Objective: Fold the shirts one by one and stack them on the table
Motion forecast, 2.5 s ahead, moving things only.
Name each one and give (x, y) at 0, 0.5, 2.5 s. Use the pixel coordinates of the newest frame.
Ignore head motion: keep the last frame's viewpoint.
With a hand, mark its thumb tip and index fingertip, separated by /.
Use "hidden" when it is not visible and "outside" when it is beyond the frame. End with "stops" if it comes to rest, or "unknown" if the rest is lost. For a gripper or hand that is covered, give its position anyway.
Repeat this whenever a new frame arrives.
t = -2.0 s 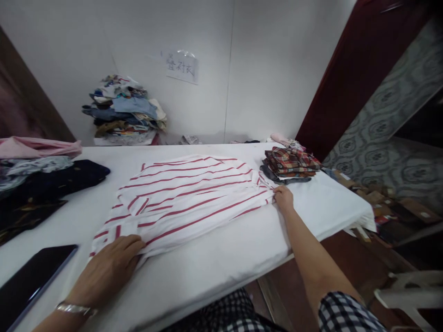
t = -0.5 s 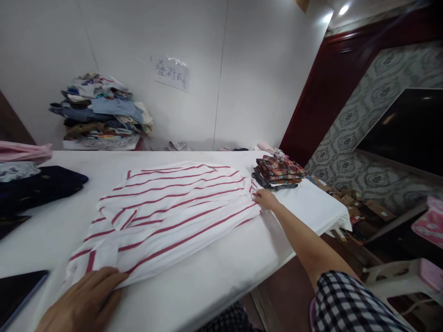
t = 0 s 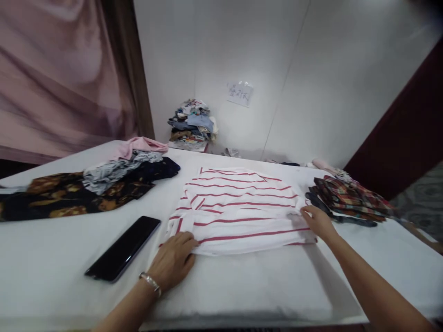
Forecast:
white shirt with red stripes: (239, 210) (252, 209) (239, 203)
left hand: (191, 252)/(200, 247) (193, 235)/(195, 235) (211, 147)/(208, 144)
right hand: (300, 213)/(296, 213) (252, 245)/(246, 228) (251, 247)/(244, 225)

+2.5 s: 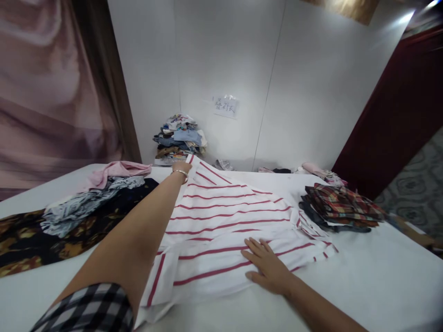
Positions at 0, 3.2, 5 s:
white shirt with red stripes: (232, 226) (232, 253) (225, 247)
left hand: (198, 166)/(194, 163) (236, 273)/(240, 263) unknown
right hand: (247, 280)/(239, 252) (297, 255)/(284, 235) (297, 215)/(293, 216)

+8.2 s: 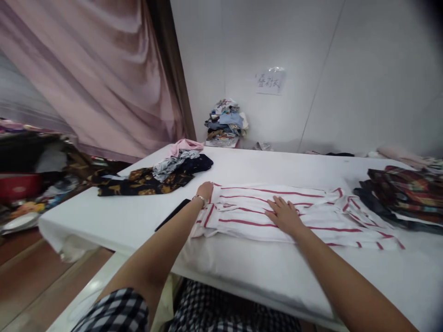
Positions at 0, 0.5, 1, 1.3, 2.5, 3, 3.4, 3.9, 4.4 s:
white shirt with red stripes: (280, 214) (284, 215) (287, 213) (310, 214) (290, 211) (288, 212) (288, 211) (289, 211) (275, 214)
left hand: (218, 189)/(215, 186) (218, 196)/(209, 198) (227, 188)/(223, 184) (271, 180)/(262, 182) (259, 214)/(245, 193) (249, 221)/(244, 196) (250, 219)/(242, 198) (250, 210)/(245, 200) (229, 211)/(225, 199)
right hand: (266, 212)/(268, 202) (267, 212)/(267, 204) (273, 207)/(269, 198) (289, 197)/(285, 188) (257, 218)/(259, 204) (266, 206)/(270, 197) (285, 203)/(287, 197) (253, 205)/(258, 196) (245, 210)/(248, 201)

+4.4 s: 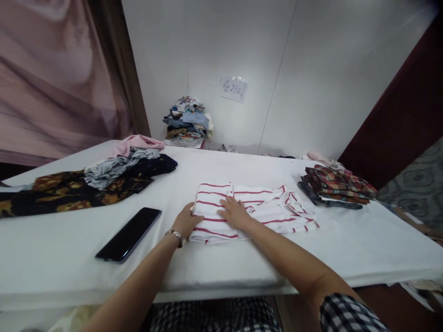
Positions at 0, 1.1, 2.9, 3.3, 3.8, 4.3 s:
white shirt with red stripes: (246, 211) (246, 211) (268, 208) stops
left hand: (201, 216)/(195, 204) (198, 228)/(194, 217) (247, 217)/(244, 204) (251, 223)/(247, 204) (246, 231)/(256, 229) (245, 232)/(254, 232)
right hand: (218, 211)/(220, 202) (231, 203)/(233, 195) (278, 206)/(277, 202) (274, 213)/(275, 199) (276, 216)/(274, 202) (276, 222)/(272, 205)

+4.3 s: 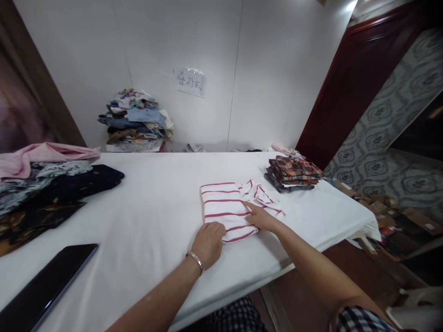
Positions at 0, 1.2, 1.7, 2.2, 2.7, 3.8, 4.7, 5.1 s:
white shirt with red stripes: (237, 208) (242, 211) (242, 211) (236, 210) (237, 210) (201, 224) (203, 223) (211, 170)
left hand: (215, 241)/(225, 238) (240, 260)/(237, 231) (240, 257)/(236, 231) (233, 248)/(234, 229) (221, 225)/(221, 217) (170, 223)/(157, 211) (205, 200)/(205, 186) (191, 150)/(184, 135)
right hand: (247, 220)/(242, 204) (230, 192)/(227, 189) (218, 203)/(216, 197) (224, 195)/(224, 192) (258, 224)/(258, 214) (238, 238)/(236, 238) (217, 227)/(225, 236) (240, 178)/(239, 179)

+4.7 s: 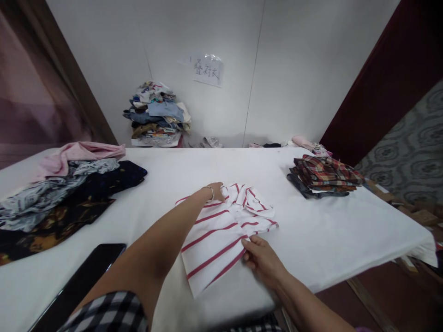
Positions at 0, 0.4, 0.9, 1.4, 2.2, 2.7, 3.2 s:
white shirt with red stripes: (223, 229) (233, 175) (231, 219) (230, 218) stops
left hand: (224, 201)/(223, 186) (213, 151)/(205, 133) (204, 250)/(198, 219) (203, 223)/(197, 210) (199, 219)/(196, 210) (220, 241)/(236, 224) (222, 233)/(234, 219)
right hand: (240, 240)/(248, 248) (268, 187)/(265, 186) (271, 237)/(260, 235) (257, 216)/(253, 206) (254, 208)/(254, 203) (267, 217)/(265, 210) (248, 230)/(243, 234)

